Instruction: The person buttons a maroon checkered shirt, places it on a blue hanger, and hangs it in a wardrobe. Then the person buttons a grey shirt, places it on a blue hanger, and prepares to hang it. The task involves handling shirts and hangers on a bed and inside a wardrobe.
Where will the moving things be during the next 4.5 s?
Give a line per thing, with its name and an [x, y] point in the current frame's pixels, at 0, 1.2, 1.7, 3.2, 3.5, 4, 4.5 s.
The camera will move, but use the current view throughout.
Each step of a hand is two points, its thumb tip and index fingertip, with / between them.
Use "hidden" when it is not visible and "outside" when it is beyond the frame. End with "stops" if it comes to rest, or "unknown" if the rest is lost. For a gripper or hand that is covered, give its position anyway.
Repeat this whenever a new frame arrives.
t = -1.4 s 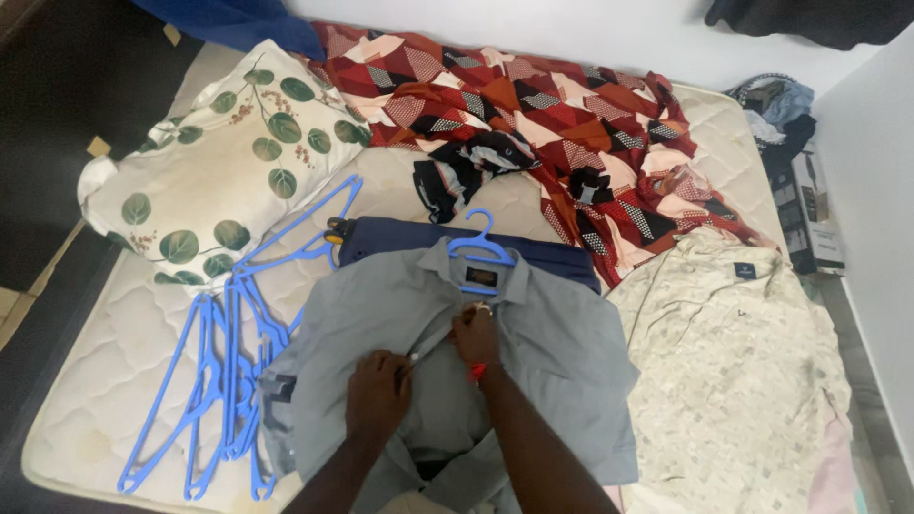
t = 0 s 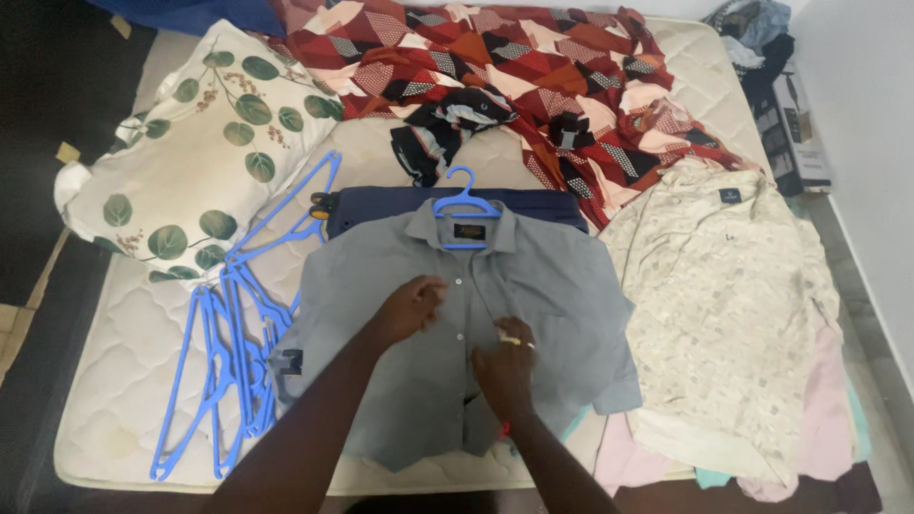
grey button-up shirt: [460, 336] [460, 328] [453, 295] [466, 281] [465, 286] [467, 289] [462, 293]
left hand: [438, 300]/[443, 294] [428, 278]/[437, 273] [433, 261]/[417, 225] [460, 237]/[456, 231] [463, 241]/[462, 230] [468, 242]/[471, 235] [460, 254]/[463, 254]
right hand: [477, 350]/[493, 329] [482, 367]/[479, 353] [483, 249]/[482, 241] [487, 228]/[490, 232] [478, 238]/[481, 239] [481, 238]/[485, 238] [472, 250]/[477, 248]

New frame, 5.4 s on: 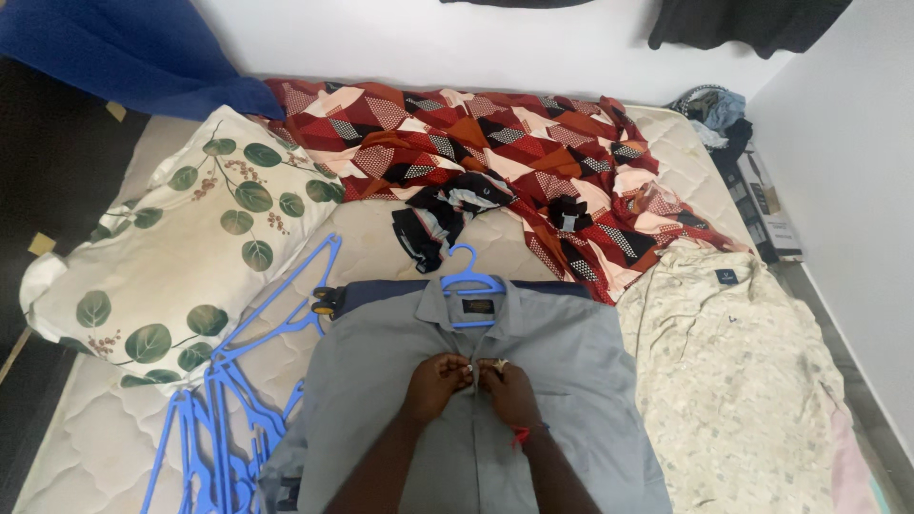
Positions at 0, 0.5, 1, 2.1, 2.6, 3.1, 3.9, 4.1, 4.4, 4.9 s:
grey button-up shirt: [471, 420] [469, 413] [469, 415] [475, 438] [484, 391] [482, 396] [484, 411] stops
blue plastic hanger: [470, 281] [470, 281] [470, 281] [470, 281] [491, 260] [482, 276] stops
left hand: [466, 367]/[469, 364] [460, 369]/[466, 367] [468, 367]/[467, 367] [426, 396]/[417, 367] [433, 342]/[421, 309] [472, 374]/[475, 357] [472, 372]/[472, 364] [477, 374]/[473, 367] [480, 379]/[474, 367] [483, 383]/[481, 373]
right hand: [486, 371]/[478, 365] [474, 375]/[472, 363] [476, 374]/[476, 369] [532, 391]/[548, 362] [542, 342]/[560, 313] [498, 367]/[505, 358] [500, 368]/[512, 371] [504, 369]/[506, 359] [495, 375]/[502, 371] [489, 377]/[492, 375]

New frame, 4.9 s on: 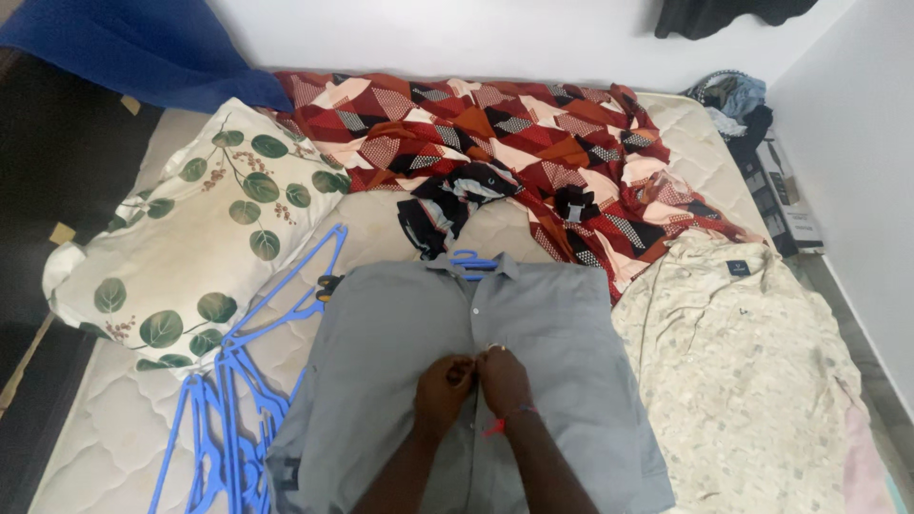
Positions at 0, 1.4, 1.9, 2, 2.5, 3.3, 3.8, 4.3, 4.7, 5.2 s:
left hand: [471, 371]/[469, 360] [472, 367]/[469, 370] [467, 367]/[457, 351] [468, 366]/[460, 356] [398, 431]/[376, 391] [363, 417]/[357, 373] [375, 367]/[364, 326] [462, 384]/[464, 370] [463, 390]/[466, 384] [470, 398]/[472, 387]
right hand: [480, 365]/[483, 363] [477, 373]/[480, 368] [479, 376]/[479, 365] [479, 377]/[479, 368] [479, 425]/[470, 395] [506, 411]/[529, 373] [512, 357]/[529, 324] [485, 380]/[487, 375] [494, 365]/[499, 371] [489, 377]/[495, 377]

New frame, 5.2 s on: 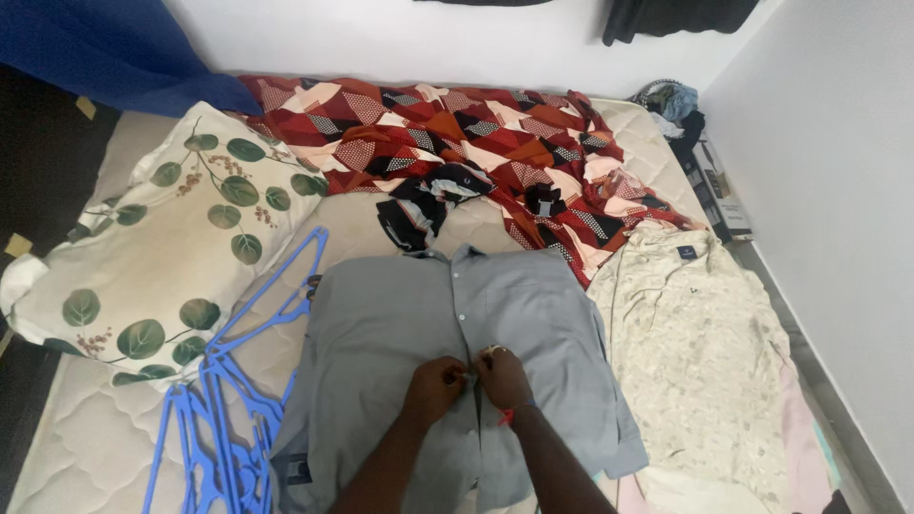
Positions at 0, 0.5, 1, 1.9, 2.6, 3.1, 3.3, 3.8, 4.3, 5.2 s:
left hand: [460, 379]/[461, 369] [458, 377]/[457, 370] [464, 378]/[465, 367] [465, 374]/[461, 374] [461, 379]/[456, 369] [420, 422]/[404, 388] [401, 414]/[378, 373] [395, 372]/[389, 333] [463, 396]/[462, 375] [458, 389]/[452, 381]
right hand: [477, 357]/[483, 358] [473, 378]/[476, 368] [477, 381]/[480, 377] [472, 384]/[471, 378] [472, 382]/[479, 374] [492, 395]/[498, 365] [523, 395]/[536, 363] [535, 365]/[547, 333] [472, 400]/[478, 383] [478, 382]/[486, 389]

